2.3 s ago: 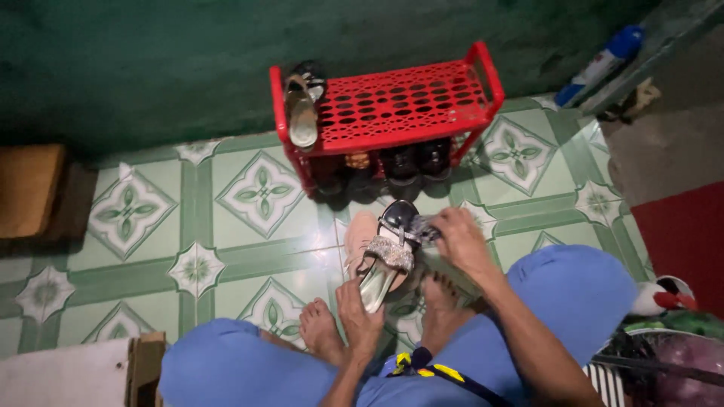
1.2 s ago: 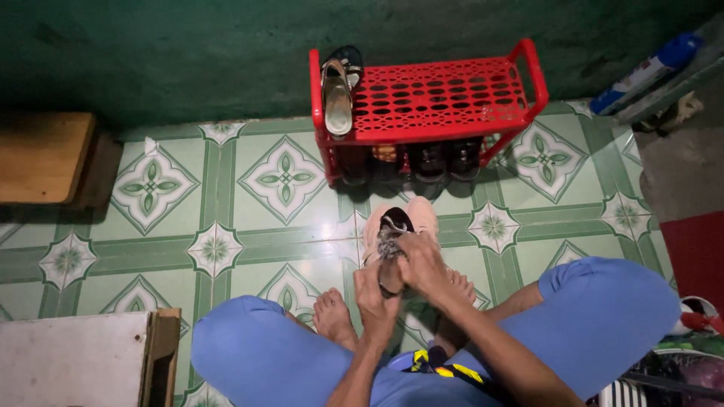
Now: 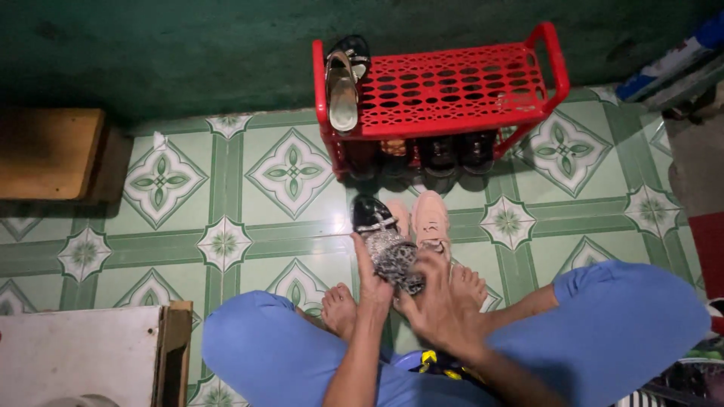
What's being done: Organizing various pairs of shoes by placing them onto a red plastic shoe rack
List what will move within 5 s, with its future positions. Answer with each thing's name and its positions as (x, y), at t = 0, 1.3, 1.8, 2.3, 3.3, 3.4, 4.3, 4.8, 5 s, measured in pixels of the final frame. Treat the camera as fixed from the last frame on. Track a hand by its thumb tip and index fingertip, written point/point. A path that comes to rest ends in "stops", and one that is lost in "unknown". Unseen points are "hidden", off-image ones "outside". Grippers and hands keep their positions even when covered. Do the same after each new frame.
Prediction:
black sandal with rhinestone strap: (380, 237) (402, 263) (406, 257) (411, 250) (421, 264) (426, 265) (427, 256) (483, 293) (482, 299)
leopard-print cloth: (399, 265) (437, 227) (424, 236) (460, 265) (454, 237) (463, 209) (469, 226) (401, 276) (388, 304)
left hand: (355, 235)/(388, 230) (369, 246)/(392, 238) unknown
right hand: (407, 295)/(418, 261) (439, 246)/(446, 220) (424, 243)/(434, 233) (455, 271)/(465, 251) (448, 226)/(450, 227) (452, 217)/(450, 211) (477, 250)/(466, 221) (415, 277)/(399, 269) (401, 295)/(386, 289)

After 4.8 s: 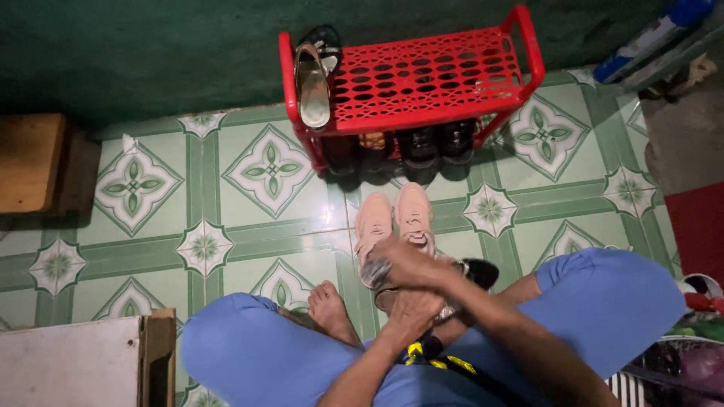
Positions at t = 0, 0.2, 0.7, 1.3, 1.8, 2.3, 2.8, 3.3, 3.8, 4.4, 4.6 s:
black sandal with rhinestone strap: (458, 283) (459, 287) (411, 180) (365, 50) (365, 56) (371, 58) (370, 60) (371, 72) stops
leopard-print cloth: (376, 272) (365, 301) (493, 183) (521, 158) (509, 158) (504, 166) (505, 167) (501, 162) (493, 179) (495, 160) (496, 166)
left hand: (432, 307)/(441, 289) (427, 310)/(436, 295) (401, 211)/(394, 171) (384, 61)/(351, 38) (377, 70)/(355, 47) (386, 73)/(362, 53) (389, 69)/(357, 56) (403, 223)/(384, 211) (377, 254)/(361, 240) (384, 270)/(381, 262) (385, 267)/(370, 255)
right hand: (389, 273)/(373, 266) (378, 291)/(363, 286) (504, 196)/(492, 179) (531, 176)/(522, 146) (519, 177)/(511, 149) (515, 184)/(506, 158) (517, 182)/(504, 160) (514, 172)/(506, 145) (503, 186)/(496, 162) (502, 168)/(500, 146) (498, 170)/(497, 151)

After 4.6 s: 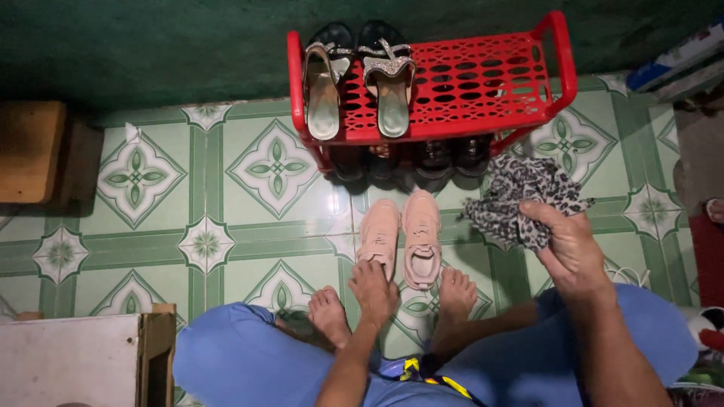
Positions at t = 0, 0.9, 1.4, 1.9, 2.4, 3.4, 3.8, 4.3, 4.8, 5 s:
leopard-print cloth: (523, 201) (456, 225) (392, 300) (377, 214) (383, 292) (387, 272) (400, 207) (392, 283) (431, 243) (409, 255)
pink sneaker: (379, 240) (383, 239) (375, 238) (408, 287) (370, 241) (390, 243) (409, 267) (399, 242) (400, 278) (424, 255)
left hand: (392, 283)/(377, 269) (364, 247)/(353, 234) (367, 275)/(358, 252) (381, 289)/(374, 263) (365, 271)/(358, 259) (377, 286)/(371, 258) (386, 293)/(386, 258) (379, 283)/(365, 257) (393, 285)/(392, 250) (382, 278)/(374, 240)
right hand: (525, 207)/(526, 183) (456, 238)/(452, 219) (397, 314)/(381, 292) (384, 224)/(379, 200) (400, 321)/(382, 293) (387, 282)/(386, 258) (411, 224)/(404, 200) (404, 306)/(393, 282) (427, 252)/(416, 231) (399, 271)/(381, 251)

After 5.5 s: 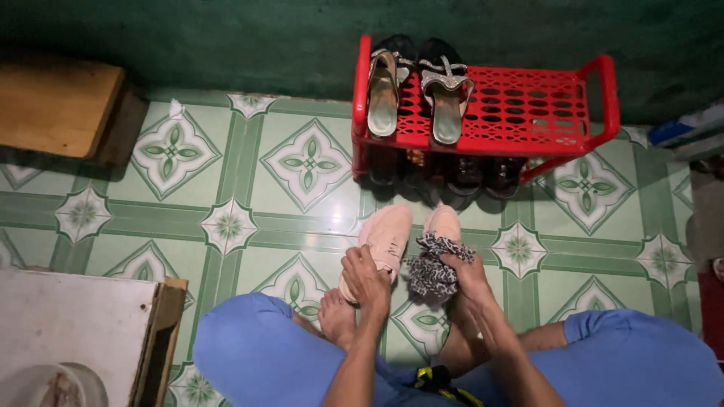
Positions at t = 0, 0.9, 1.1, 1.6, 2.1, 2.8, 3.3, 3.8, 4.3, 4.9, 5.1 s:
leopard-print cloth: (437, 267) (434, 263) (429, 255) (360, 241) (440, 230) (393, 256) (404, 256) (412, 264) (456, 255) (459, 274) (513, 258)
pink sneaker: (382, 246) (380, 253) (375, 247) (407, 246) (383, 251) (375, 257) (379, 271) (399, 271) (408, 267) (432, 224) (482, 200)
left hand: (381, 270)/(368, 246) (386, 282)/(393, 285) (371, 283)/(350, 283) (378, 271)/(344, 254) (370, 272)/(341, 247) (377, 263)/(366, 255) (377, 277)/(353, 268) (395, 296)/(391, 260) (406, 291)/(411, 259) (445, 257)/(444, 229) (481, 244)/(477, 215)
right hand: (444, 256)/(442, 248) (437, 256)/(438, 249) (435, 251)/(435, 246) (367, 273)/(358, 251) (430, 246)/(436, 229) (399, 283)/(387, 255) (412, 276)/(404, 258) (415, 267)/(412, 256) (476, 245)/(475, 236) (449, 277)/(457, 260) (494, 250)/(498, 243)

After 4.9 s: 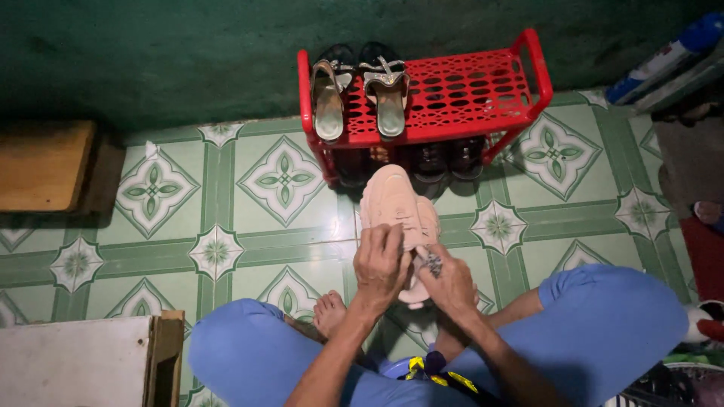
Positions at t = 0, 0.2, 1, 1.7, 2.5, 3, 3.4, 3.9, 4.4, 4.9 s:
black sandal with rhinestone strap: (386, 89) (386, 89) (383, 78) (383, 73) (380, 88) stops
leopard-print cloth: (431, 263) (476, 239) (484, 111) (483, 108) (434, 244) (427, 250) (425, 250) (416, 246) (386, 255) (394, 242)
pink sneaker: (398, 220) (437, 188) (443, 70) (434, 83) stops
pink sneaker: (429, 220) (429, 220) (429, 220) (429, 220) (429, 220) (414, 237) (406, 248) (383, 243) (391, 277) (375, 247)
left hand: (406, 250)/(398, 224) (430, 232)/(420, 205) (414, 128)/(392, 89) (408, 129)/(386, 97) (395, 236)/(399, 240) (376, 268)/(380, 264) (380, 265)/(378, 258) (412, 285)/(402, 272) (370, 252)/(388, 256) (400, 274)/(393, 275)
right hand: (421, 268)/(428, 251) (457, 235)/(461, 227) (472, 87)/(480, 98) (478, 91)/(484, 86) (433, 246)/(436, 237) (434, 264)/(426, 250) (428, 266)/(421, 251) (414, 258)/(410, 244) (386, 275)/(379, 256) (396, 251)/(394, 239)

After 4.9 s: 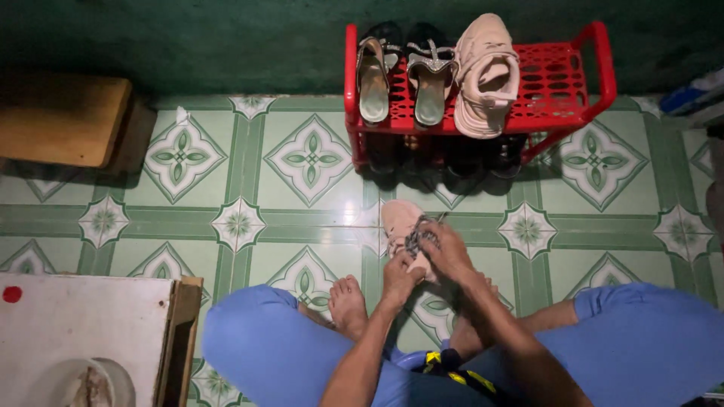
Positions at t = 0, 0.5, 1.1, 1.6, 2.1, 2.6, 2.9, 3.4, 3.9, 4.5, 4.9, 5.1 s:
leopard-print cloth: (421, 235) (404, 241) (413, 231) (391, 252) (390, 255) (417, 246) (417, 264) (421, 231) (426, 229) (406, 202) (400, 203) (409, 199)
pink sneaker: (406, 237) (405, 244) (408, 248) (401, 237) (402, 241) (396, 243) (399, 245) (397, 245) (393, 241) (383, 245) (369, 230) (365, 231)
left hand: (422, 268)/(414, 268) (408, 280)/(401, 269) (405, 284)/(406, 280) (405, 273)/(405, 274) (400, 276)/(399, 269) (403, 273)/(395, 273) (401, 275)/(399, 275) (410, 264)/(409, 274) (410, 271)/(405, 260) (397, 264)/(391, 267) (381, 249)/(378, 253) (389, 249)/(385, 251)
right hand: (422, 245)/(420, 232) (409, 242)/(407, 230) (409, 246)/(415, 224) (404, 254)/(399, 244) (393, 242)/(391, 238) (408, 270)/(414, 243) (421, 258)/(423, 250) (424, 238)/(422, 227) (425, 235)/(427, 222) (405, 212)/(407, 198) (403, 220)/(401, 207) (406, 212)/(403, 198)

